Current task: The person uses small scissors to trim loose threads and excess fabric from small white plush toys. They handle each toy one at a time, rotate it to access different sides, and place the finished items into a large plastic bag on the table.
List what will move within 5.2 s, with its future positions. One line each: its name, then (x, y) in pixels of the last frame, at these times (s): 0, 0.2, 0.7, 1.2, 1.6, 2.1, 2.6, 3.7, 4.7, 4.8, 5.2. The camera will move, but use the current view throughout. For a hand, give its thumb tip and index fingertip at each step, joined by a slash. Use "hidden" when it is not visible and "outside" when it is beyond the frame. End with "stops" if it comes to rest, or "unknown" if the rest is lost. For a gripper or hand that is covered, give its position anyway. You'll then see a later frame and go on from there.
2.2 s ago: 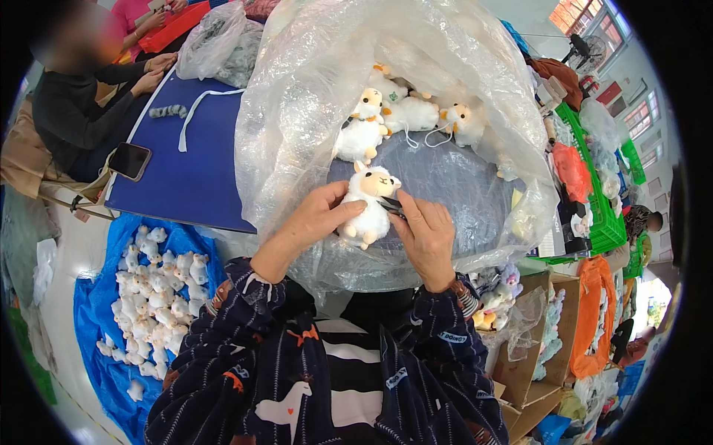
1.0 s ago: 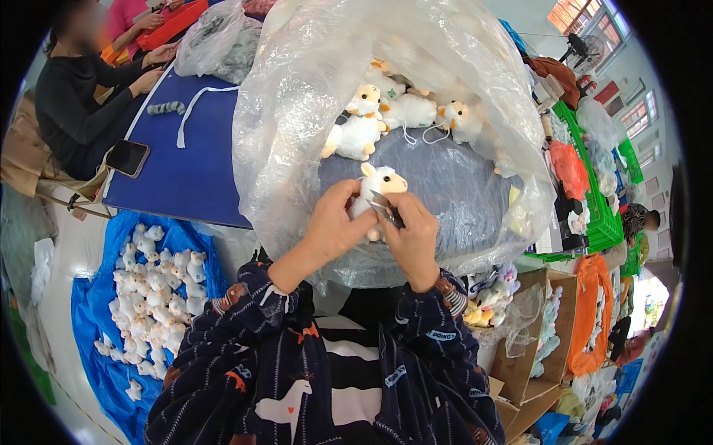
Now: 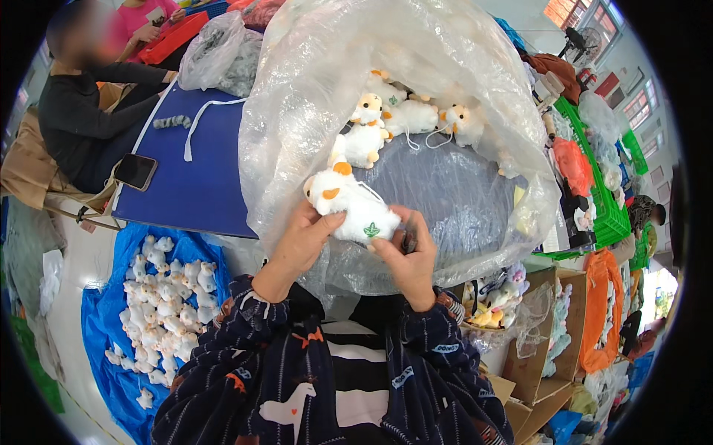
small dark thread snips: (408, 241) (410, 240) (387, 155) (429, 198) (419, 233) (418, 209) (417, 197) (408, 204) (406, 206) (418, 215) (398, 220)
white plush sheep: (352, 207) (343, 213) (114, 278) hidden hidden hidden hidden hidden hidden hidden hidden
white plush sheep: (360, 146) (360, 146) (358, 145) (366, 186) (374, 225) (377, 228) (374, 223) (373, 230) (366, 194) (364, 191) (364, 187)
left hand: (342, 215)/(341, 187) (339, 224)/(336, 195) (276, 281)/(324, 243) (357, 221)/(343, 182) (371, 247)/(372, 204) (360, 213)/(363, 204) (358, 210)/(361, 201) (372, 242)/(379, 223) (361, 208)/(359, 194) (354, 201)/(352, 192) (359, 225)/(359, 210)
right hand: (376, 238)/(391, 216) (379, 237)/(384, 235) (368, 155)/(376, 152) (400, 200)/(398, 196) (395, 228)/(395, 220) (401, 207)/(390, 216) (401, 194)/(391, 205) (377, 223)/(374, 203) (378, 209)/(383, 199) (390, 214)/(398, 199) (378, 221)/(381, 207)

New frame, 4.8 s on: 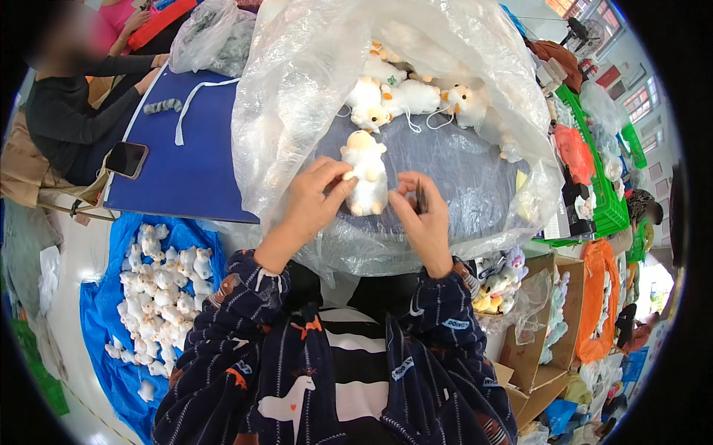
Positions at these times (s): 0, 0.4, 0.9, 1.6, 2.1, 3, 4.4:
small dark thread snips: (420, 199) (400, 204) (399, 199) (407, 205) (421, 134) (430, 210) (432, 171)
white plush sheep: (365, 174) (365, 168) (368, 175) (365, 178) (48, 264) hidden hidden
white plush sheep: (368, 105) (368, 105) (368, 105) (368, 105) (368, 105) (382, 202) (377, 188)
left hand: (354, 184)/(352, 174) (359, 209)/(359, 193) (345, 197)/(346, 196) (345, 203)/(351, 176) (124, 284)/(113, 228) (373, 225)/(379, 191) (382, 198)/(375, 159)
right hand: (391, 197)/(399, 182) (379, 204)/(382, 190) (396, 187)/(384, 180) (379, 213)/(376, 183) (398, 129)/(407, 118) (404, 207)/(402, 199) (408, 167)/(404, 170)

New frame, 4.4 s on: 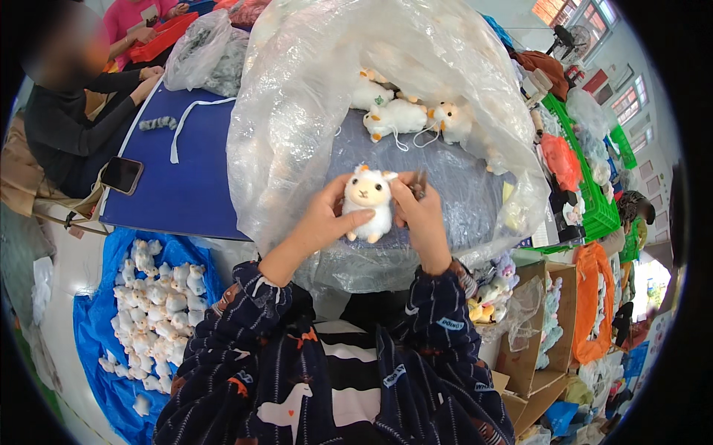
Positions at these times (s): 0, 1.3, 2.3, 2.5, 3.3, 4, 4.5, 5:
small dark thread snips: (419, 187) (395, 243) (395, 255) (392, 265) (384, 254) (405, 142) (420, 193) (413, 223)
white plush sheep: (367, 205) (368, 208) (365, 208) (359, 204) (336, 207) (102, 277) hidden hidden
white plush sheep: (397, 119) (397, 119) (397, 119) (397, 119) (397, 119) (398, 120) (386, 234) (361, 223)
left hand: (371, 214)/(364, 177) (345, 204)/(346, 200) (345, 210)/(345, 195) (341, 209)/(355, 196) (337, 209)/(343, 196) (342, 264)/(365, 218) (377, 263)/(379, 214) (362, 244)/(359, 209)
right hand: (395, 183)/(392, 186) (367, 242)/(385, 213) (380, 247)/(385, 234) (368, 261)/(372, 242) (359, 249)/(368, 230) (393, 143)/(396, 144) (415, 190)/(407, 200) (387, 220)/(386, 210)

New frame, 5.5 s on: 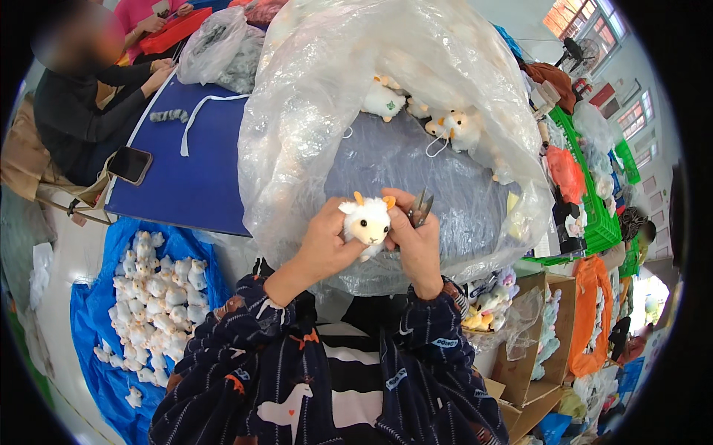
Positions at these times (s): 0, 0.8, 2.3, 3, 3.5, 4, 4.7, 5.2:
small dark thread snips: (420, 210) (395, 217) (385, 235) (404, 228) (402, 230) (411, 238) (386, 174) (348, 144)
white plush sheep: (368, 222) (386, 197) (363, 196) (362, 198) (358, 198) (368, 209) (99, 255) hidden
large clear plastic bag: (391, 136) (391, 136) (391, 136) (391, 136) (391, 136) (391, 136) (391, 136) (367, 118)
left hand: (366, 236)/(366, 214) (387, 217)/(380, 197) (356, 200)/(365, 193) (358, 194)/(363, 184) (345, 201)/(357, 185) (359, 234)/(356, 190) (190, 249)/(255, 227) (257, 150)/(255, 168)
right hand: (391, 206)/(383, 197) (397, 229)/(409, 202) (370, 237)/(386, 215) (384, 234)/(387, 226) (387, 231)/(382, 218) (383, 234)/(397, 220) (374, 167)/(360, 167) (328, 146)/(326, 145)

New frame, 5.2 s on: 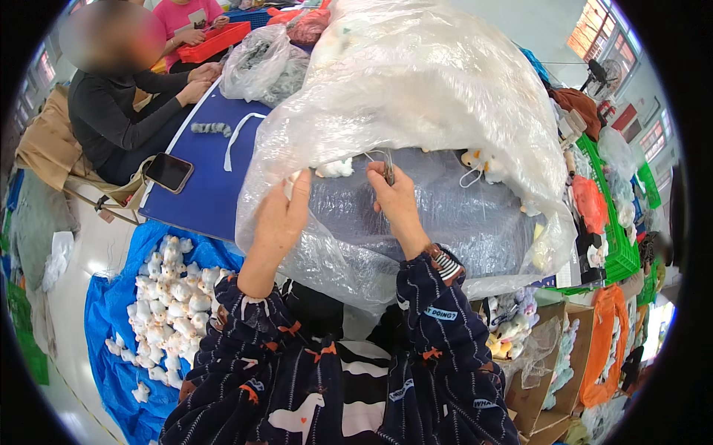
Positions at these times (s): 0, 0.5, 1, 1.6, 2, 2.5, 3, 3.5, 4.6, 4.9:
small dark thread snips: (389, 172) (365, 170) (473, 231) (459, 247) (445, 240) (412, 256) (431, 227) (427, 243) (432, 258) (410, 274)
white plush sheep: (334, 167) (336, 168) (439, 212) (407, 224) (404, 231) (392, 215) (396, 208) (397, 207) (394, 210) (386, 213)
white plush sheep: hidden (305, 185) (346, 181) (328, 194) stops
left hand: (305, 174)/(299, 189) (300, 156)/(293, 175) (356, 179)/(345, 162) (405, 254)/(394, 210) (394, 246)/(390, 218) (389, 214)/(384, 207) (385, 221)/(383, 211) (381, 233)/(382, 217) (388, 236)/(385, 210) (380, 233)/(375, 200)
right hand: (370, 173)/(368, 172) (353, 171)/(358, 167) (470, 227)/(465, 219) (432, 243)/(433, 227) (420, 240)/(422, 224) (397, 248)/(406, 238) (405, 230)/(411, 223) (402, 240)/(409, 234) (407, 251)/(408, 246) (399, 262)/(406, 253)

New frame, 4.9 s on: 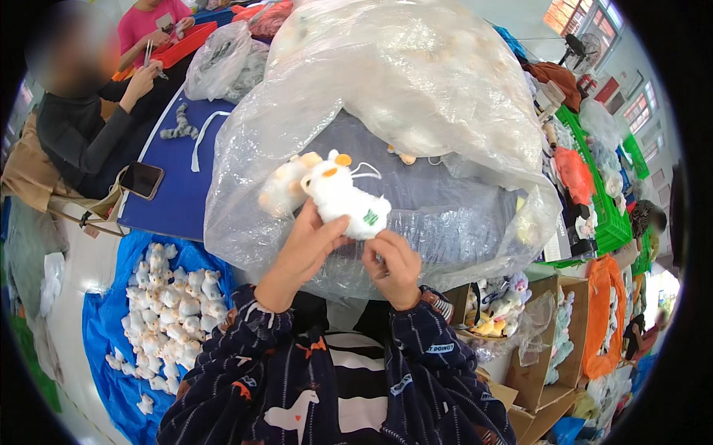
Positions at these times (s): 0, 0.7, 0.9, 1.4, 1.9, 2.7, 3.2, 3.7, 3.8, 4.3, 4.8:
small dark thread snips: (382, 259) (374, 261) (365, 199) (354, 193) (379, 207) (422, 232) (403, 246) (391, 232) (391, 225) (378, 235) (396, 220)
white plush sheep: (346, 198) (280, 234) (93, 289) hidden hidden hidden hidden hidden hidden hidden hidden
white plush sheep: (285, 185) (285, 185) (285, 185) (321, 179) (365, 220) (360, 231) (358, 217) (354, 198) (352, 194) (354, 189) (358, 188)
left hand: (345, 219)/(340, 187) (269, 251)/(280, 201) (137, 297)/(142, 221) (288, 209)/(293, 201) (366, 230)/(364, 206) (361, 246)/(361, 219) (360, 229)/(355, 204) (337, 213)/(331, 193) (348, 229)/(343, 208) (341, 200)/(341, 190) (348, 226)/(348, 206)
right hand: (371, 247)/(375, 237) (343, 267)/(344, 260) (333, 209)/(335, 205) (338, 191)/(343, 181) (368, 270)/(360, 259) (392, 230)/(391, 221) (373, 242)/(384, 225) (370, 226)/(376, 218) (368, 223)/(375, 217) (368, 230)/(379, 216) (369, 223)/(374, 217)

